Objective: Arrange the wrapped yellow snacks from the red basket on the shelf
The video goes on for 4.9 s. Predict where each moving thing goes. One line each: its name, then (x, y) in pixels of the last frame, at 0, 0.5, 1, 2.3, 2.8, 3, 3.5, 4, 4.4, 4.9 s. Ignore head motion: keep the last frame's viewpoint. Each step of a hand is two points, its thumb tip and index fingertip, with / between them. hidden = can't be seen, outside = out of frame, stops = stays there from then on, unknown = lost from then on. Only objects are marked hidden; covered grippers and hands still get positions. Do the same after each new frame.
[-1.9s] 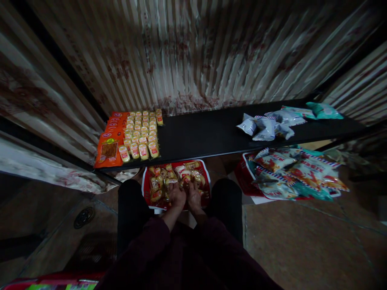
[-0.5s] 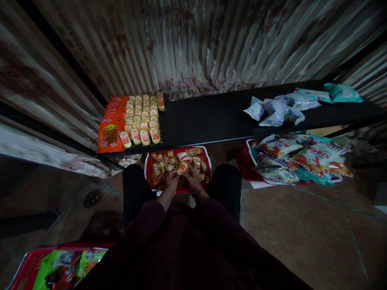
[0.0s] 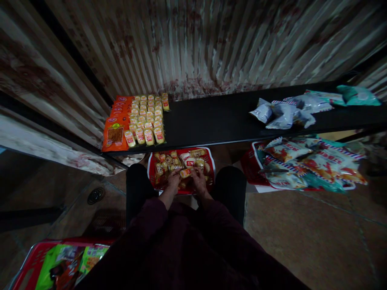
right hand: (192, 170)/(191, 168) (189, 173)/(189, 170) (185, 175)/(186, 174) (187, 174)/(185, 172) (185, 176)/(183, 173) (185, 176)/(183, 173) (185, 175)/(183, 172) (183, 176)/(181, 172) (182, 177)/(180, 174) (185, 175)/(185, 171)

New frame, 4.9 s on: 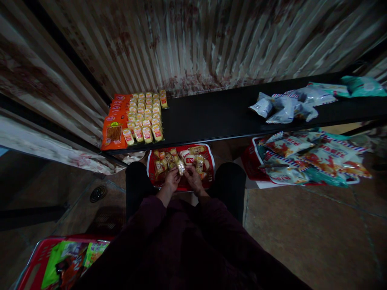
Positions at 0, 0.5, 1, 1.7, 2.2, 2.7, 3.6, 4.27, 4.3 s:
wrapped yellow snack with red label: (181, 168) (182, 166) (182, 166) (183, 166) (182, 164) (180, 150) (176, 130) (174, 122) (173, 122)
left hand: (179, 171)/(177, 169) (181, 171)/(180, 167) (182, 170)/(179, 167) (182, 172)/(179, 165) (180, 169)/(178, 163) (178, 157)/(176, 152) (172, 140)/(174, 135) (171, 132)/(173, 125) (171, 131)/(172, 125)
right hand: (185, 172)/(185, 168) (185, 170)/(185, 169) (185, 171)/(185, 169) (186, 170)/(185, 167) (184, 169)/(185, 164) (182, 158)/(183, 152) (179, 135)/(179, 131) (176, 128)/(175, 125) (176, 127)/(175, 124)

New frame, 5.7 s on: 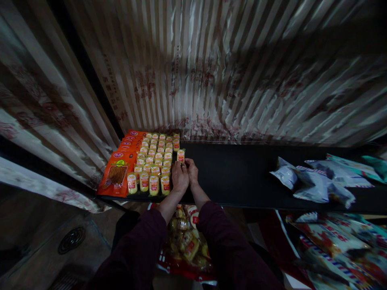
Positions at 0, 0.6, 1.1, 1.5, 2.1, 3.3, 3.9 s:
right hand: (184, 164)/(183, 161) (181, 161)/(182, 157) (180, 159)/(180, 156) (180, 160)/(180, 156) (180, 159)/(179, 154) (182, 161)/(181, 154) (184, 170)/(181, 164)

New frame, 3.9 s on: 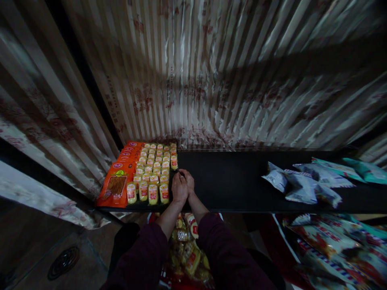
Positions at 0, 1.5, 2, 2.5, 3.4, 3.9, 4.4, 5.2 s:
right hand: (181, 178)/(178, 172) (205, 255)/(205, 241) (207, 256)/(207, 246) (201, 252)/(198, 241) (191, 255)/(191, 243) (194, 253)/(192, 244) (195, 255)/(193, 244) (194, 252)/(196, 246)

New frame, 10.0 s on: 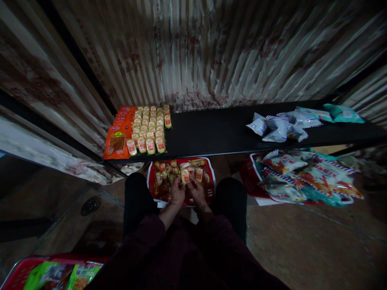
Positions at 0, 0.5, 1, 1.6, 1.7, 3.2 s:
wrapped yellow snack with red label: (185, 176) (187, 174) (186, 165) (183, 154) (181, 152) (174, 128)
left hand: (183, 186)/(182, 177) (182, 184)/(184, 175) (182, 176)/(183, 167) (180, 164)/(180, 156) (180, 163)/(179, 154) (175, 139)/(174, 134)
right hand: (188, 181)/(188, 178) (189, 179)/(189, 175) (188, 171)/(188, 165) (185, 160)/(186, 153) (184, 159)/(185, 152) (176, 135)/(176, 130)

